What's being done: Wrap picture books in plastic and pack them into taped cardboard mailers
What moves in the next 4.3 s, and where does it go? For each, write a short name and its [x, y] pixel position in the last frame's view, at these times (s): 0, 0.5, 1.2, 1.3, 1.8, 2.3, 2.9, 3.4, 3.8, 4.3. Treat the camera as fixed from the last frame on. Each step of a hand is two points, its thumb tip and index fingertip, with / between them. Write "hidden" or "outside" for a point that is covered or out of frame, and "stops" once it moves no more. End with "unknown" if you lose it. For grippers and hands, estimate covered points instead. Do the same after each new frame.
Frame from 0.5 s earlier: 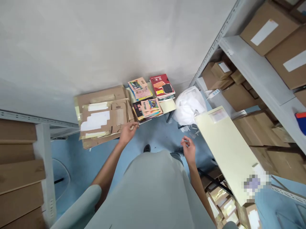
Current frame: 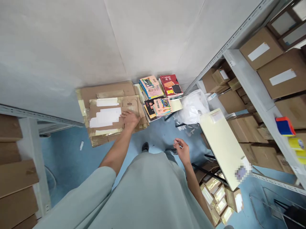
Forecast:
brown cardboard mailer with white labels: [112, 115] [122, 111] [142, 102] [162, 108] [226, 128] [239, 142] [232, 144] [239, 141] [241, 143] [237, 142]
right hand: [175, 141]/[174, 139] [173, 139]/[172, 138] [181, 119]/[180, 115] [193, 120]/[191, 116] [240, 146]/[233, 146] [251, 158]/[246, 158] [239, 155]/[236, 156] [250, 153]/[243, 150] [256, 151]/[247, 149] [251, 150]/[244, 148]

